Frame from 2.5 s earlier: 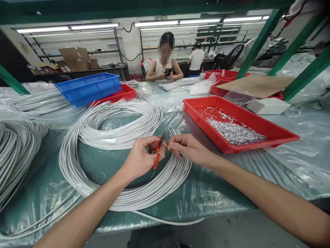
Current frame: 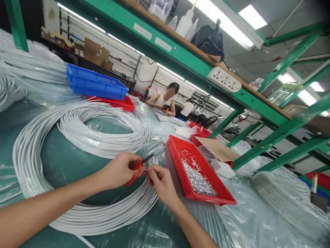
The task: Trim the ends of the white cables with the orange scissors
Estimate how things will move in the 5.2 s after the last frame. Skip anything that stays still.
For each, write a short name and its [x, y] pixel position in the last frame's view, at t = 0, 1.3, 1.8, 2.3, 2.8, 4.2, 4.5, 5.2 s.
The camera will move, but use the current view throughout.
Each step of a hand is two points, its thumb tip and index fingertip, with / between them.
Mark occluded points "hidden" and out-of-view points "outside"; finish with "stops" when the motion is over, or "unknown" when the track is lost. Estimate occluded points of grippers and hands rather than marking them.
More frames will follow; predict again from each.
orange-handled scissors: hidden [139, 168] [140, 172] [141, 173] [140, 173] [140, 177] stops
white cable: [147, 169] [147, 169] [156, 163] stops
right hand: [148, 166]/[146, 179] [146, 170]/[143, 179] [158, 161]/[152, 166] [157, 163]/[153, 170] [158, 162]/[152, 170] [156, 167]/[152, 174] [156, 166]/[153, 174] [158, 162]/[152, 172]

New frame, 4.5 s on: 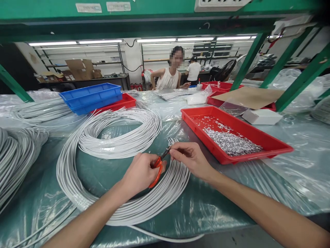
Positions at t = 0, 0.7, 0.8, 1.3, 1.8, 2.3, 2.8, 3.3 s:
orange-handled scissors: [160, 165] [159, 164] [159, 164] [159, 164] [159, 163] [153, 153] [154, 154] [149, 150]
white cable: [171, 149] [170, 148] [169, 149] [171, 146] [171, 146] [165, 154] stops
left hand: [164, 163]/[153, 173] [164, 162]/[152, 173] [164, 162]/[153, 173] [167, 165]/[156, 178] [169, 165]/[159, 176] [164, 153]/[163, 154] [164, 156]/[162, 159] [161, 152]/[156, 161]
right hand: [169, 150]/[171, 158] [170, 145]/[169, 157] [170, 146]/[168, 156] [170, 148]/[169, 151] [172, 144]/[170, 151] [167, 154]/[166, 161] [167, 155]/[164, 160] [168, 155]/[163, 157]

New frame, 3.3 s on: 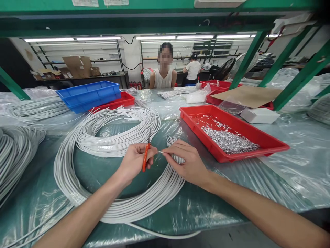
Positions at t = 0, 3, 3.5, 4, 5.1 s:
left hand: [159, 150]/[154, 159] [146, 152]/[142, 155] [146, 152]/[144, 157] [148, 152]/[144, 157] [150, 153]/[145, 159]

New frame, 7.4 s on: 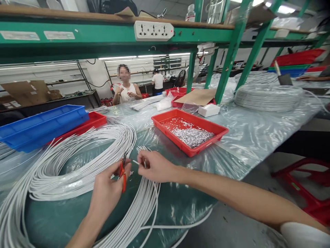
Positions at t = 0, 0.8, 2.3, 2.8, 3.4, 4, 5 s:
orange-handled scissors: [123, 171] hidden [129, 172] [129, 172] [130, 175] stops
right hand: [143, 169]/[142, 165] [134, 172]/[134, 171] [136, 160]/[139, 166] [137, 160]/[138, 165] [140, 160]/[137, 165] [139, 160]/[140, 169] [140, 160]/[141, 167]

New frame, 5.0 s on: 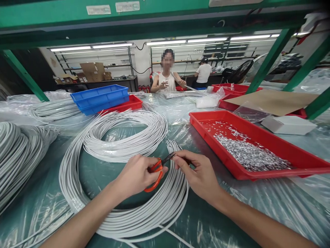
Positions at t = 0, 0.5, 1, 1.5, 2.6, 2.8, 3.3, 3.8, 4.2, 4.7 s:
white cable: [174, 156] [175, 161] [173, 164] [174, 163] [174, 157] [173, 156] [175, 156] [175, 155] stops
left hand: [164, 169]/[148, 174] [166, 171]/[147, 174] [166, 177]/[149, 177] [167, 178]/[152, 182] [172, 174]/[154, 183] [171, 173]/[154, 181] [171, 173]/[152, 179] [175, 175]/[161, 188] [175, 174]/[155, 184] [172, 173]/[152, 179]
right hand: [175, 156]/[173, 164] [173, 161]/[177, 170] [172, 165]/[174, 173] [173, 164]/[175, 171] [178, 158]/[173, 162] [175, 158]/[175, 163] [173, 156]/[177, 166] [176, 157]/[177, 161] [177, 155]/[178, 161] [177, 155]/[174, 160]

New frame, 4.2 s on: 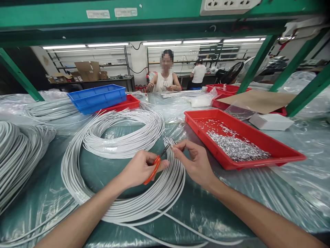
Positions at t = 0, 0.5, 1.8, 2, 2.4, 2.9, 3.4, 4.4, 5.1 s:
orange-handled scissors: [157, 163] [157, 163] [158, 163] [159, 164] [158, 163] [153, 155] [156, 157] [157, 157] [151, 154]
white cable: [172, 147] [172, 147] [172, 148] [173, 148] [173, 147] [166, 156] [164, 158] stops
left hand: [170, 165]/[154, 174] [168, 165]/[150, 170] [170, 167]/[153, 175] [171, 167]/[153, 177] [170, 166]/[154, 175] [164, 155]/[165, 156] [161, 164]/[162, 163] [158, 168]/[161, 164] [163, 157]/[160, 161]
right hand: [173, 148]/[174, 154] [172, 148]/[170, 153] [172, 150]/[174, 154] [172, 150]/[175, 152] [172, 148]/[175, 153] [167, 156]/[170, 162] [169, 159]/[168, 167] [169, 160]/[166, 168] [163, 156]/[165, 167]

